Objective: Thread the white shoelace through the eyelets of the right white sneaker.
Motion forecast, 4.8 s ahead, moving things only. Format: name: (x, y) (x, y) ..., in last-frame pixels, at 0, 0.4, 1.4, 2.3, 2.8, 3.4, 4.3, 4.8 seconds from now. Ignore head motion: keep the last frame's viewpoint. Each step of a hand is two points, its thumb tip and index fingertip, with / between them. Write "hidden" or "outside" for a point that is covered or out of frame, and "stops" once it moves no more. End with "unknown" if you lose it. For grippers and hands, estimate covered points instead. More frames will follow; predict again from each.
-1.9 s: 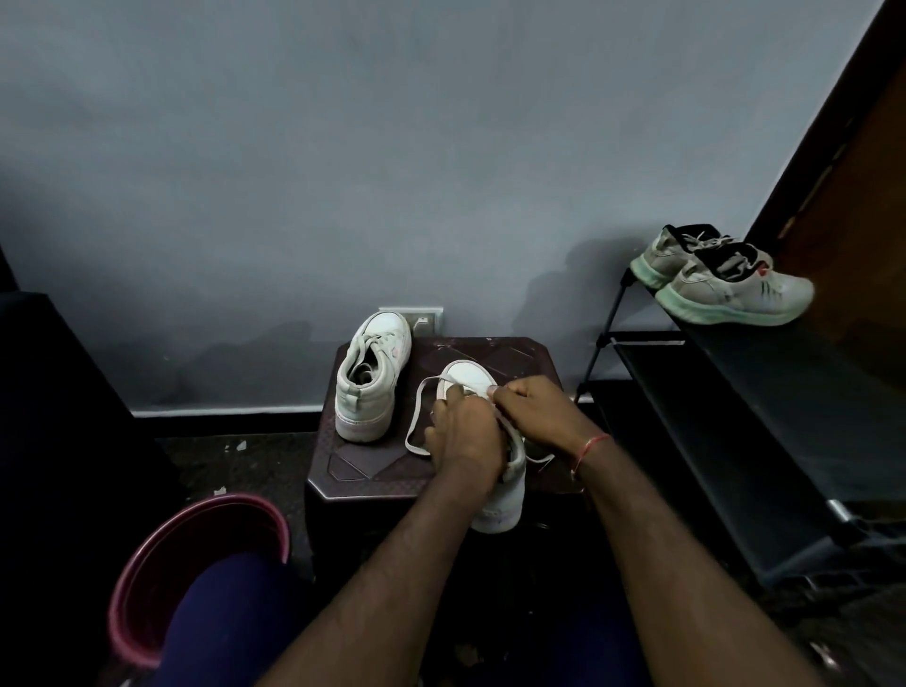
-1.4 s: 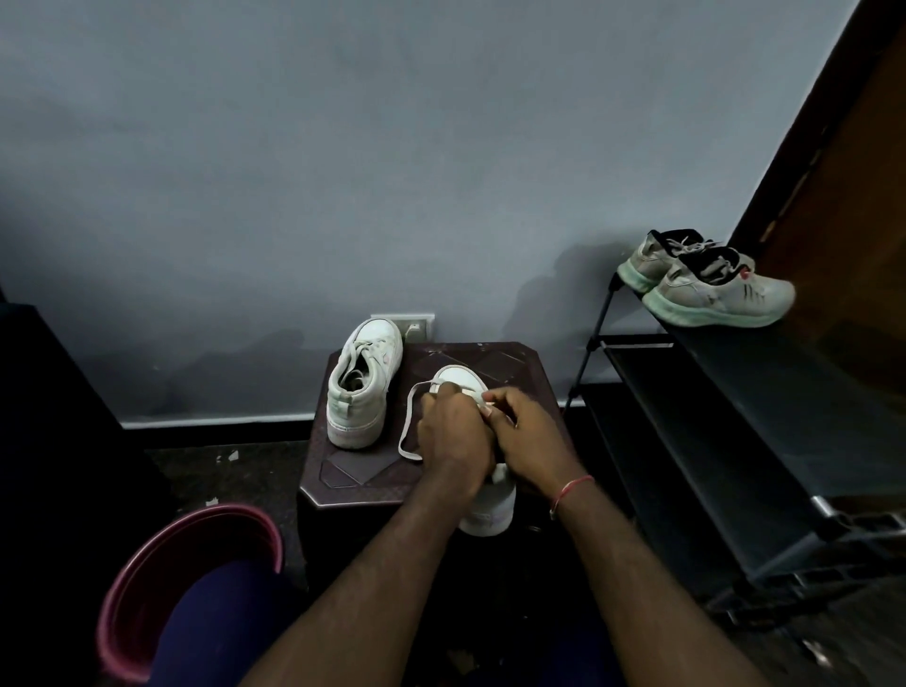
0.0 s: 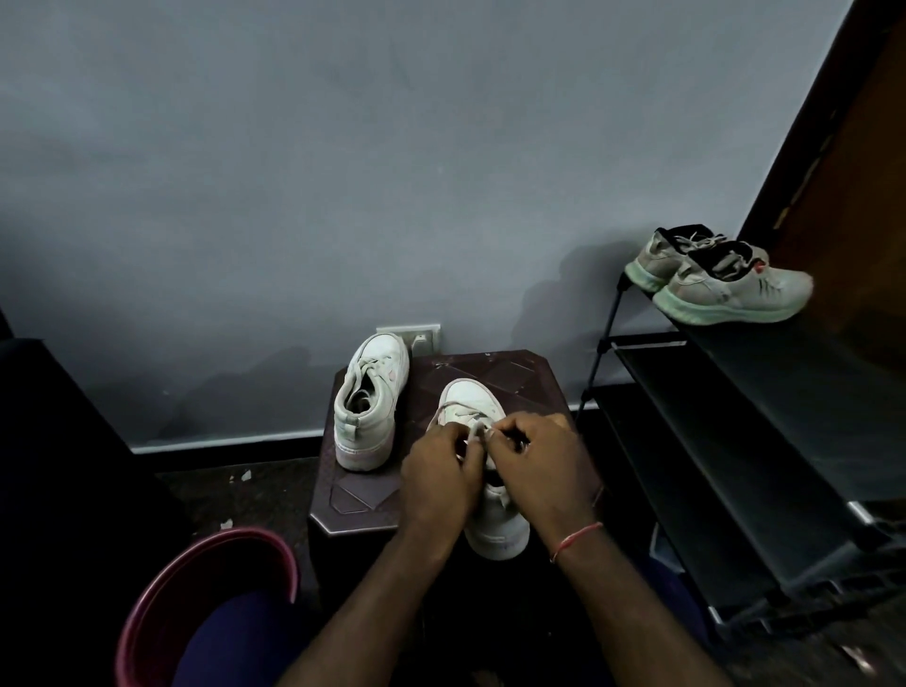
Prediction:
white sneaker: (484, 470) (479, 468) (477, 464) (469, 462) (468, 463) (465, 461) (466, 456) (478, 459)
white shoelace: (476, 425) (473, 428) (470, 423) (463, 430) (456, 421) (451, 416) (463, 415) (467, 419)
left hand: (481, 428)/(473, 437) (470, 434)/(478, 436) (465, 426)/(469, 436) (435, 464)/(448, 478) (406, 347)/(421, 353) (395, 344)/(405, 349) (423, 385)/(432, 400) (450, 406)/(431, 433)
right hand: (492, 426)/(490, 426) (484, 429)/(489, 432) (463, 445)/(479, 443) (468, 434)/(487, 409) (477, 429)/(508, 389) (472, 432)/(510, 387) (472, 428)/(512, 371) (508, 428)/(503, 443)

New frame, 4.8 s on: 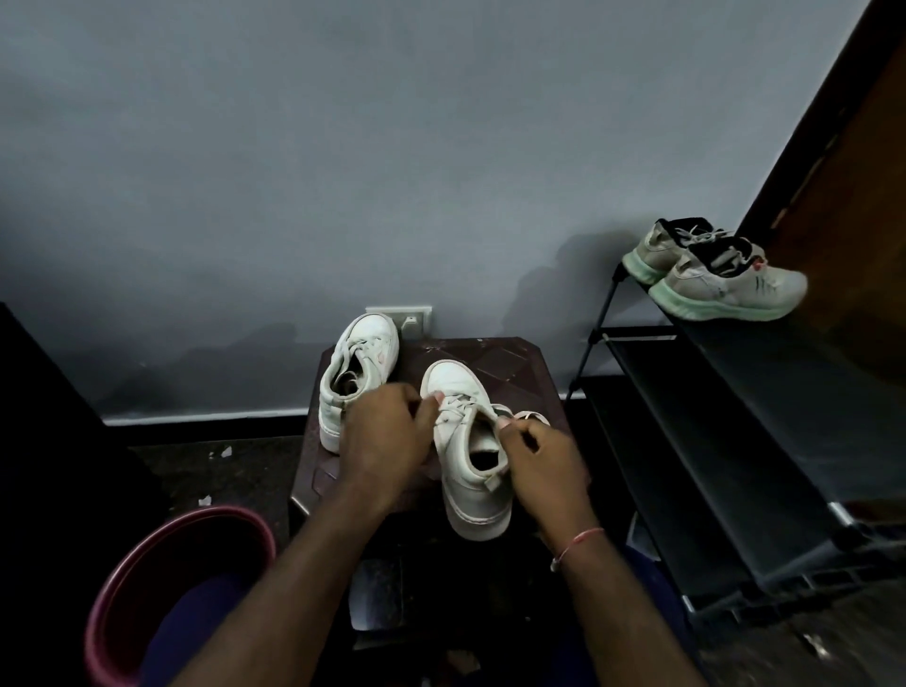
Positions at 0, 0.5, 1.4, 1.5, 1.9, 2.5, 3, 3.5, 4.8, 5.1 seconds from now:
white sneaker: (467, 448) (469, 447) (458, 452) (460, 451) (461, 453) stops
white shoelace: (459, 407) (468, 401) (459, 404) (459, 403) (460, 401) (478, 400) (489, 395) (516, 372) (463, 381) (497, 348)
left hand: (442, 392)/(420, 419) (470, 407)/(467, 418) (454, 407)/(459, 418) (452, 406)/(452, 422) (441, 400)/(434, 413) (475, 410)/(484, 398) (479, 393)/(488, 401) (448, 373)/(453, 362) (445, 377)/(467, 381) (492, 420)/(497, 423)
right hand: (500, 417)/(494, 432) (480, 402)/(486, 411) (466, 413)/(464, 411) (464, 409)/(467, 416) (476, 394)/(488, 412) (489, 405)/(480, 415) (490, 412)/(483, 404) (613, 362)/(607, 397) (472, 384)/(487, 440) (523, 299)/(499, 314)

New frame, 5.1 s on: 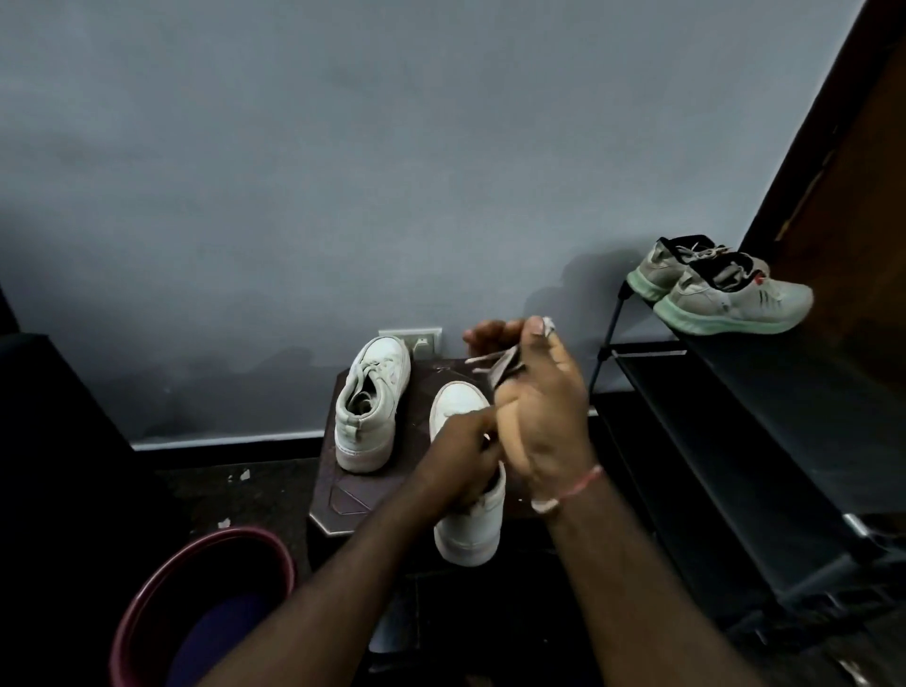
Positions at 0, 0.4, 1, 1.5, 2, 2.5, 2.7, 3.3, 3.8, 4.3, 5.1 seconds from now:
white sneaker: (467, 475) (470, 476) (468, 476) (468, 474) (466, 475) (467, 472) (464, 472) (465, 470) (460, 465) (441, 415) (438, 409)
white shoelace: (501, 365) (469, 414) (496, 421) (483, 414) (464, 434) (473, 457) (457, 432) (459, 437) (460, 428) (436, 376) (436, 376)
left hand: (500, 435)/(504, 438) (475, 411)/(479, 417) (489, 413)/(494, 428) (482, 407)/(484, 423) (468, 434)/(473, 426) (478, 440)/(478, 440) (468, 457)/(472, 451) (474, 462)/(436, 435) (453, 434)/(437, 430) (389, 418)/(357, 373) (408, 468)/(374, 411)
right hand: (523, 319)/(500, 334) (465, 383)/(504, 422) (477, 368)/(493, 422) (480, 384)/(481, 407) (481, 433)/(471, 407) (498, 469)/(479, 432) (472, 456)/(467, 452) (484, 459)/(484, 434) (473, 444)/(477, 434) (454, 399)/(454, 390) (401, 432)/(399, 365)

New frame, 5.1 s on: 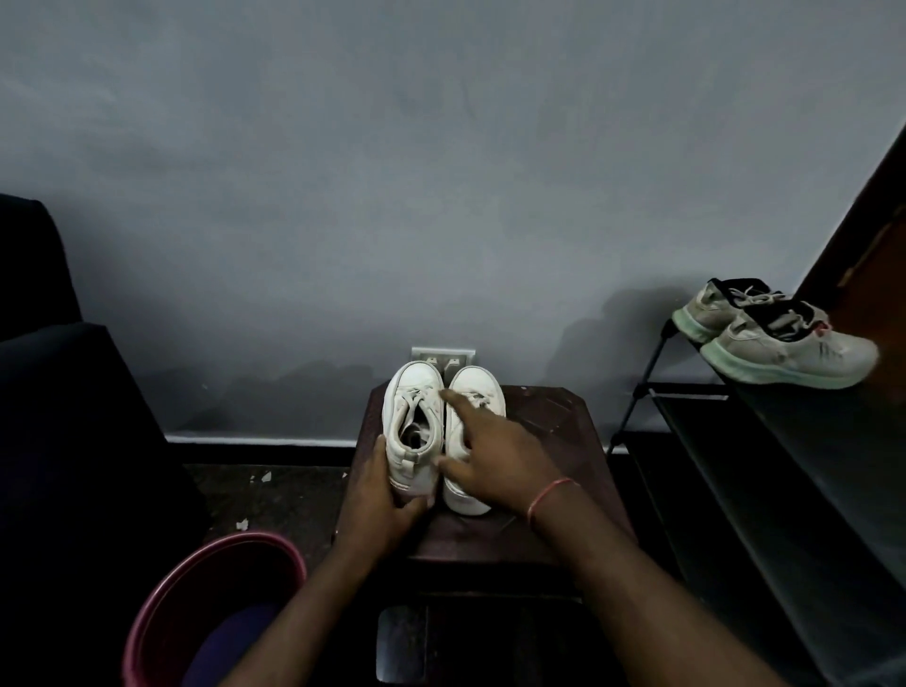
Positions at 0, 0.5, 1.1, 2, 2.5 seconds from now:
white sneaker: (473, 436) (474, 436) (862, 442) outside outside
white sneaker: (413, 428) (414, 429) (762, 387) outside (904, 435)
left hand: (439, 496)/(409, 433) (435, 502)/(410, 446) (727, 471)/(696, 413) (830, 513)/(810, 470) (822, 514)/(804, 477)
right hand: (437, 459)/(440, 389) (430, 481)/(413, 441) (736, 413)/(736, 409) (878, 435)/(899, 440) (846, 439)/(873, 433)

